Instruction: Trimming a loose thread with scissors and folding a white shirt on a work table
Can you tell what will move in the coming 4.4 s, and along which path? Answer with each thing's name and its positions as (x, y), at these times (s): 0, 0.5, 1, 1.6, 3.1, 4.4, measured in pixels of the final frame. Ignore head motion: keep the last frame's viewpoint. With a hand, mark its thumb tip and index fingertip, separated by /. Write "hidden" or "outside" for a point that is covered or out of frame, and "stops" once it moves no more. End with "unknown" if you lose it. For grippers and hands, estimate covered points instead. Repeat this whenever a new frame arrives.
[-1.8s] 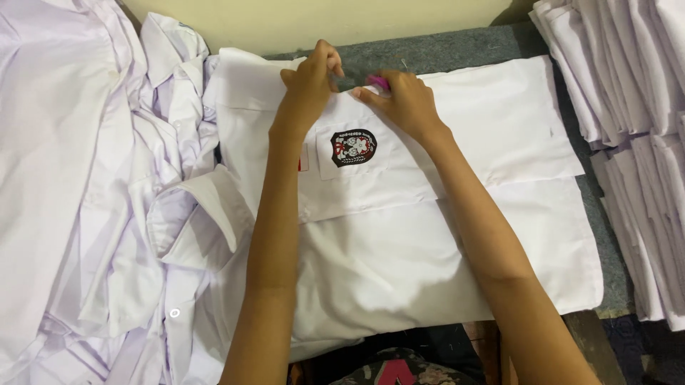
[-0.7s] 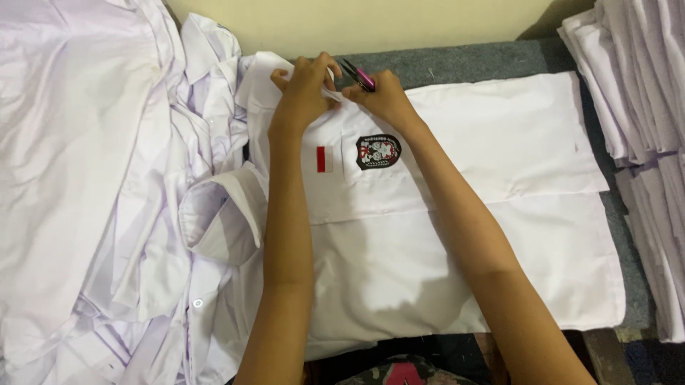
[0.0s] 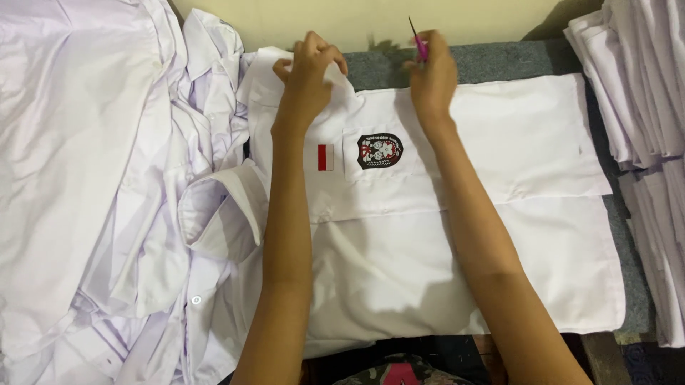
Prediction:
white shirt with badge and flag patch: (405, 212) (404, 207) (418, 214) (425, 226) (406, 200) (425, 239)
small pink thread scissors: (420, 45) (492, 122) (645, 264) (589, 250) hidden hidden
left hand: (314, 91)/(344, 77) (341, 95)/(328, 96) (556, 312)/(560, 318) (602, 300)/(581, 294) (328, 260)/(341, 237) (291, 146)/(296, 138)
right hand: (407, 62)/(417, 44) (486, 134)/(503, 114) (634, 271)/(644, 274) (581, 261)/(615, 246) (607, 206)/(616, 211) (347, 188)/(340, 194)

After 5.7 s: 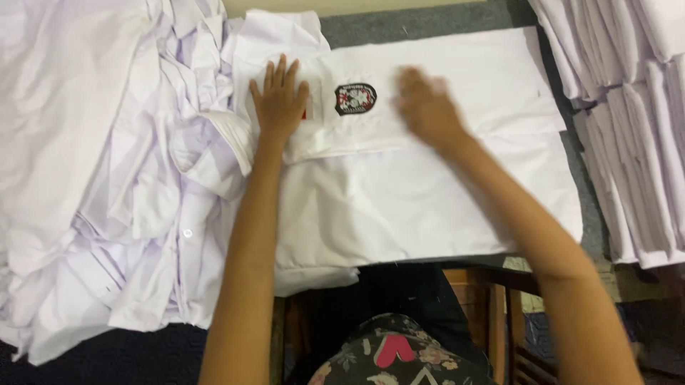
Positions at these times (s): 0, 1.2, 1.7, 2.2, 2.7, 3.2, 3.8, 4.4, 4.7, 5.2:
left hand: (305, 84)/(297, 63) (357, 210)/(357, 173) (271, 216)/(269, 187) (299, 206)/(292, 175) (290, 200)/(285, 172) (289, 202)/(285, 174) (287, 204)/(286, 179) (266, 214)/(255, 187) (268, 214)/(255, 185) (271, 215)/(261, 185)
right hand: (402, 100)/(403, 73) (391, 212)/(380, 180) (498, 194)/(495, 165) (377, 210)/(357, 194) (402, 262)/(384, 235) (406, 280)/(394, 271) (404, 278)/(406, 271) (340, 231)/(330, 202) (484, 193)/(479, 164) (529, 182)/(533, 152)

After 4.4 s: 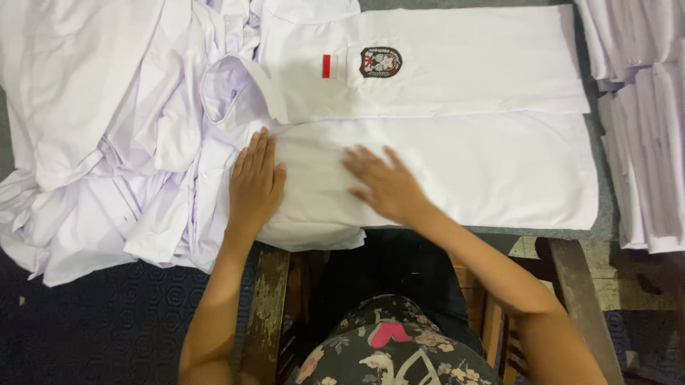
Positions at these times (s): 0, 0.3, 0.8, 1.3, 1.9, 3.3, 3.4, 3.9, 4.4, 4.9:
left hand: (283, 165)/(274, 137) (285, 165)/(275, 136) (288, 166)/(281, 135) (268, 124)/(278, 112) (284, 118)/(272, 99) (274, 92)/(273, 105) (273, 94)/(265, 95) (266, 102)/(256, 87) (267, 92)/(259, 100) (283, 99)/(265, 103)
right hand: (354, 188)/(346, 159) (501, 164)/(499, 136) (548, 156)/(556, 127) (296, 129)/(303, 106) (294, 104)/(302, 103) (286, 118)/(294, 112) (286, 117)/(296, 109) (302, 111)/(305, 108) (304, 115)/(306, 113) (309, 113)/(299, 110)

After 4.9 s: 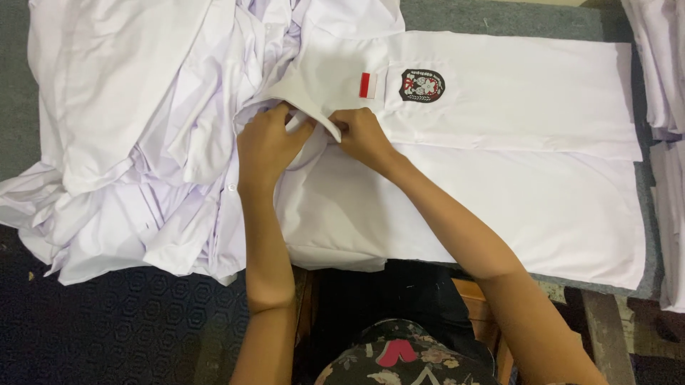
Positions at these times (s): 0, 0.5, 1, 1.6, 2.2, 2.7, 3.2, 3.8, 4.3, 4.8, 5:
left hand: (316, 122)/(296, 123) (311, 118)/(296, 121) (314, 118)/(301, 124) (315, 114)/(301, 126) (319, 115)/(307, 118) (292, 115)/(280, 111) (291, 112)/(283, 107) (289, 135)/(275, 98) stops
right hand: (339, 132)/(329, 129) (327, 135)/(328, 126) (327, 136)/(328, 136) (331, 130)/(332, 136) (330, 132)/(337, 130) (326, 137)/(323, 129) (318, 138)/(318, 128) (318, 140)/(315, 131) (325, 136)/(318, 132) (318, 144)/(310, 130) (320, 149)/(310, 129)

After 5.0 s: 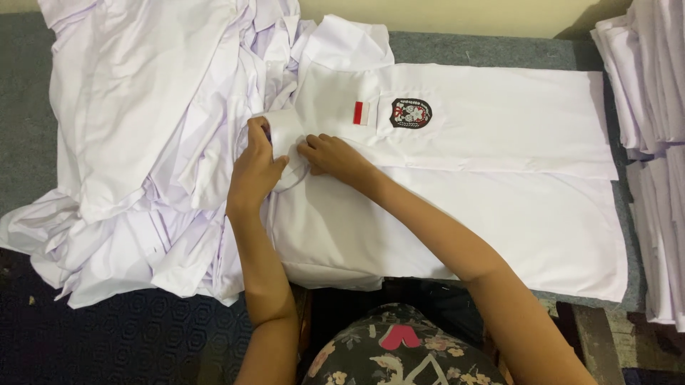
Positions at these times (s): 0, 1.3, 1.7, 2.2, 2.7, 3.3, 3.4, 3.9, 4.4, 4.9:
left hand: (285, 159)/(271, 126) (282, 160)/(269, 128) (276, 161)/(262, 128) (276, 159)/(259, 129) (387, 102)/(383, 76) (369, 116)/(376, 94) (383, 178)/(395, 150) (325, 231)/(331, 202) (362, 168)/(357, 159) (354, 158)/(356, 160)
right hand: (316, 170)/(306, 152) (313, 164)/(304, 152) (367, 169)/(356, 148) (537, 147)/(531, 127) (470, 100)/(472, 76) (489, 158)/(458, 142) (441, 227)/(431, 197) (547, 221)/(554, 190) (375, 170)/(377, 160) (370, 168)/(372, 165)

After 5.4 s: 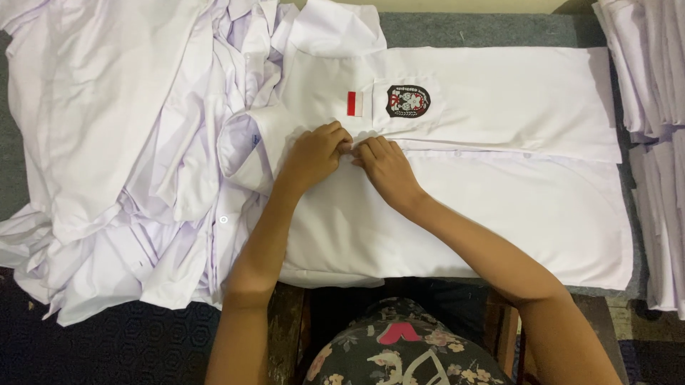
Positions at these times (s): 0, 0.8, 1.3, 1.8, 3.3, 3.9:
left hand: (347, 145)/(345, 148) (350, 146)/(347, 148) (348, 156)/(347, 145) stops

